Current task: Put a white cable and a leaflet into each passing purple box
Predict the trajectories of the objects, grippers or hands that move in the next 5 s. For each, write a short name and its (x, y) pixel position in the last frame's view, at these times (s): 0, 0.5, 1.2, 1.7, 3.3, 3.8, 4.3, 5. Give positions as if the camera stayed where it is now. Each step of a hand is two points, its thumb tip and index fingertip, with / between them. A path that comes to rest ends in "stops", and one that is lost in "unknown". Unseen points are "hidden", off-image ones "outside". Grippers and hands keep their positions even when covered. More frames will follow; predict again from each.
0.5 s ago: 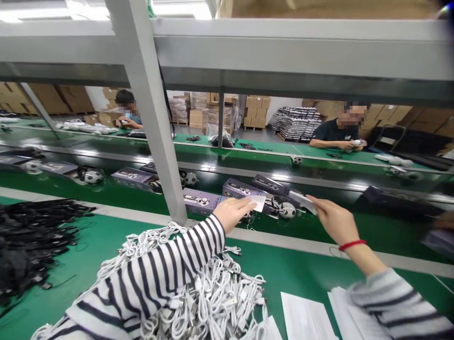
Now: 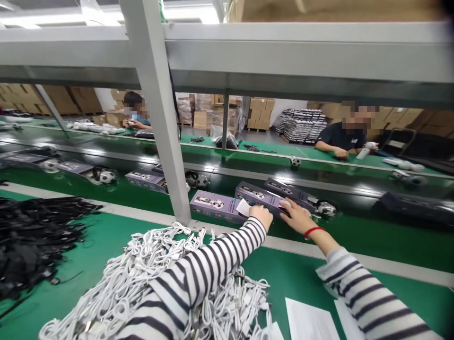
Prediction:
coiled white cable: hidden hidden (239, 261) (243, 250) (226, 196) hidden hidden hidden
white paper leaflet: (259, 208) (257, 210) (275, 223) (275, 223) (275, 223) (275, 223) (275, 223) hidden
white paper leaflet: (285, 204) (299, 209) (316, 214) (316, 214) hidden hidden hidden hidden
white paper leaflet: (311, 321) (311, 321) (309, 328) (293, 259) (246, 181) hidden hidden hidden
white paper leaflet: hidden hidden hidden hidden hidden hidden (298, 290) (247, 197)
right hand: (282, 211)/(279, 204) (299, 214)/(295, 209) outside/(298, 309) (298, 262)/(292, 243) (243, 182)/(238, 179) unknown

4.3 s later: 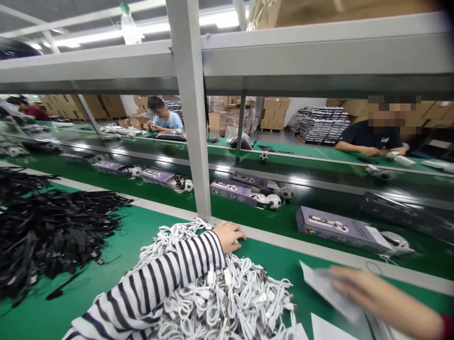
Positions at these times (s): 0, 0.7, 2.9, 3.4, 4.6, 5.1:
coiled white cable: hidden hidden (260, 252) (260, 252) (260, 252) (333, 327)
white paper leaflet: (328, 291) (268, 195) (323, 210) (323, 210) hidden hidden
white paper leaflet: hidden hidden hidden (232, 191) (300, 210) (300, 210)
left hand: (241, 246)/(245, 241) (240, 246)/(245, 240) (232, 198)/(226, 193) (240, 251)/(241, 238) (232, 247)/(226, 236) (233, 237)/(226, 235)
right hand: (337, 284)/(324, 273) (260, 200)/(264, 203) unknown

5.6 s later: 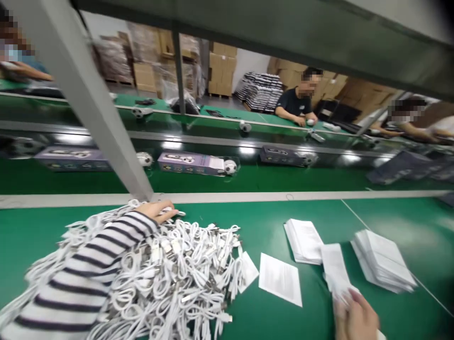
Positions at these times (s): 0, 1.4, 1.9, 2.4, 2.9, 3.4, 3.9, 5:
coiled white cable: (340, 295) (289, 264) (247, 221) (215, 189) (190, 163) hidden hidden hidden
coiled white cable: (171, 211) (171, 215) (169, 193) (181, 211) (180, 212) (179, 207) (177, 208) (178, 212)
white paper leaflet: (335, 268) (328, 262) (328, 262) (328, 262) (328, 262) (328, 262) (328, 262) hidden
white paper leaflet: (280, 279) (280, 279) (280, 279) (280, 279) (280, 279) (255, 255) (262, 228) (221, 165)
left hand: (178, 210)/(173, 212) (178, 212)/(173, 214) (171, 193)/(170, 195) (183, 207)/(185, 208) (181, 208)/(183, 210) (181, 205)/(182, 206) (179, 205)/(180, 205) (178, 208)/(181, 209)
right hand: (338, 300)/(334, 289) (298, 275)/(290, 259) unknown

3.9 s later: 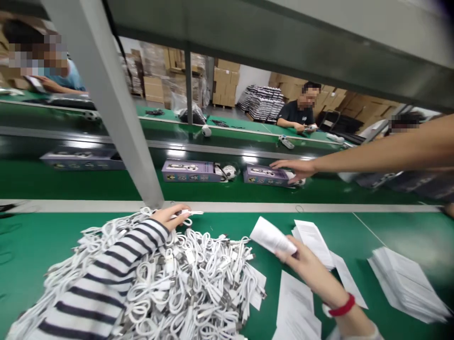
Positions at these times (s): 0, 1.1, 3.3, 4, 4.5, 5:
coiled white cable: (187, 215) (187, 220) (189, 218) (174, 213) (184, 222) (184, 223)
white paper leaflet: (272, 237) (230, 173) hidden hidden hidden hidden
white paper leaflet: hidden hidden (237, 193) (190, 213) (214, 179) (227, 161)
right hand: (277, 248)/(277, 247) (228, 170)/(232, 169) (246, 180)/(246, 178) (186, 202)/(195, 212) unknown

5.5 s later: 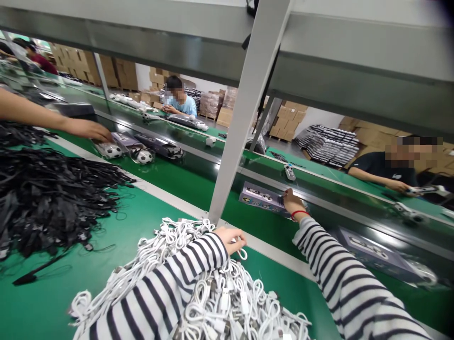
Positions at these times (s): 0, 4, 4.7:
coiled white cable: (240, 248) hidden (226, 233)
right hand: (285, 192)/(287, 192) (255, 229)/(250, 232) (248, 238)/(240, 235)

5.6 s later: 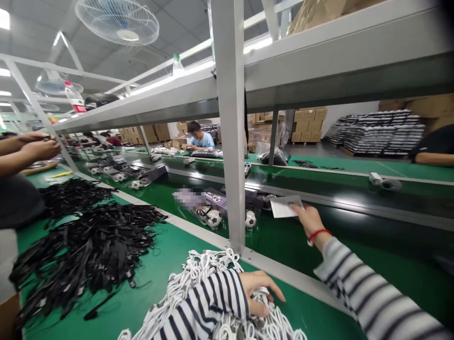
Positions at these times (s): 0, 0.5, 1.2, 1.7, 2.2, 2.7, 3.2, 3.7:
coiled white cable: (262, 296) (261, 279) (263, 276) (266, 273) (262, 259) (278, 238) (275, 242) (279, 231)
coiled white cable: hidden hidden outside outside (286, 227) hidden hidden hidden
white paper leaflet: (286, 206) (270, 197) (293, 202) hidden hidden hidden hidden hidden
left hand: (269, 319)/(283, 301) (279, 298)/(276, 292) (269, 286)/(275, 275) (274, 269)/(268, 269) (265, 257)/(264, 254) (274, 221)/(272, 216) (267, 234)/(279, 225) (317, 312)/(313, 290)
right hand: (291, 204)/(290, 205) (275, 193)/(281, 193) (296, 205)/(294, 206) outside (295, 228)/(292, 223) unknown

